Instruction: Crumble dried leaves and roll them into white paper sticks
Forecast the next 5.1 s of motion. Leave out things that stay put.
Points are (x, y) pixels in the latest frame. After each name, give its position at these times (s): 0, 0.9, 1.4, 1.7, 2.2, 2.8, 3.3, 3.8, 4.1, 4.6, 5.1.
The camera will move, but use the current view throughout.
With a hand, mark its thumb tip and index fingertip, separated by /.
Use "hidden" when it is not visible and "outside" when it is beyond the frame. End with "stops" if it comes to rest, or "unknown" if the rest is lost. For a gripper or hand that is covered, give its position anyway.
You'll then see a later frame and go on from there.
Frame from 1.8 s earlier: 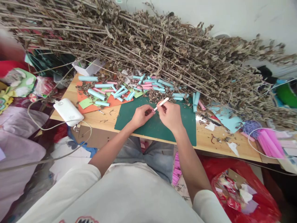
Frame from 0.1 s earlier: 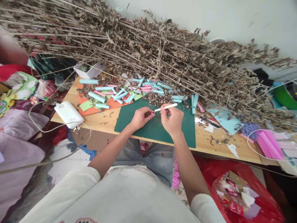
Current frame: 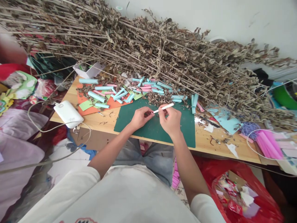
white stick: (164, 108) (160, 117) (164, 115) (161, 109) (161, 106) (160, 106) (164, 105) (160, 106) (159, 107) (161, 106) (182, 105)
right hand: (161, 108)/(159, 110) (158, 117)/(155, 115) (161, 116)/(159, 115) (158, 111)/(156, 111) (157, 108)/(155, 109) (157, 108)/(155, 108) (157, 108)/(156, 108) (158, 108)/(156, 109) (157, 109)/(155, 109) (157, 108)/(155, 109) (177, 105)/(175, 112)

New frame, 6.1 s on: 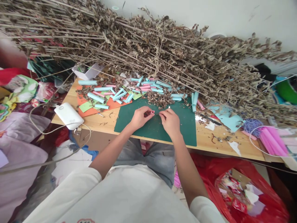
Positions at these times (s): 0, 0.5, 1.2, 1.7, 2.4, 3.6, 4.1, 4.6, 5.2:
right hand: (161, 114)/(158, 115) (163, 112)/(162, 112) (155, 113)/(153, 110) (157, 112)/(154, 110) (157, 112)/(153, 110) (154, 114)/(154, 114) (155, 114)/(155, 111) (162, 114)/(159, 110) (160, 112)/(158, 114)

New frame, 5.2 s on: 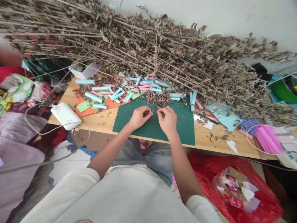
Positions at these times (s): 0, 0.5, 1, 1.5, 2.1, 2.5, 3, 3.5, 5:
white stick: (168, 107) (168, 107) (168, 107) (168, 112) (162, 108) (158, 107) stops
right hand: (159, 112)/(157, 113) (154, 112)/(152, 112) (152, 114)/(150, 114) (167, 114)/(169, 118) (160, 111)/(159, 112) (156, 109)/(154, 110) stops

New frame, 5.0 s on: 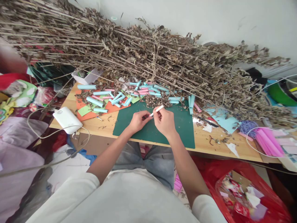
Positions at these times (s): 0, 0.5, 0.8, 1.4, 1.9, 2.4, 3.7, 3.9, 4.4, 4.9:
white stick: (157, 111) (174, 113) (170, 119) (172, 115) stops
pink paper tube: (150, 117) (150, 115) (144, 109) (137, 111) (135, 112) stops
pinch of dried leaves: hidden hidden hidden (164, 104) (162, 107) (157, 109) (155, 116) stops
left hand: (152, 118)/(151, 117) (152, 117)/(150, 116) (145, 111)/(144, 111) (139, 112)/(138, 108) (160, 108)/(162, 104) (156, 108)/(156, 107) (156, 113)/(153, 119) (157, 114)/(155, 120) (155, 116)/(155, 120) (156, 115)/(155, 115)
right hand: (155, 111)/(153, 112) (171, 110)/(173, 118) (169, 115)/(171, 121) (165, 105)/(163, 104) (163, 108)/(162, 107) (159, 111)/(161, 106) (159, 118)/(157, 117) (157, 118)/(155, 116) (159, 119)/(156, 118) (156, 120)/(155, 118)

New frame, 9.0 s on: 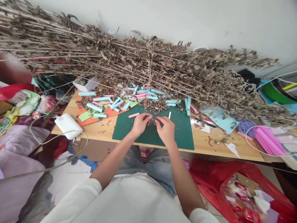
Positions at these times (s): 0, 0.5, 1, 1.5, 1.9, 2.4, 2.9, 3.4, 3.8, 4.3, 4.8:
left hand: (152, 116)/(152, 118) (153, 121)/(155, 121) (152, 119)/(153, 118) (155, 120)/(154, 120) (152, 117)/(152, 117) (155, 119)/(154, 118) stops

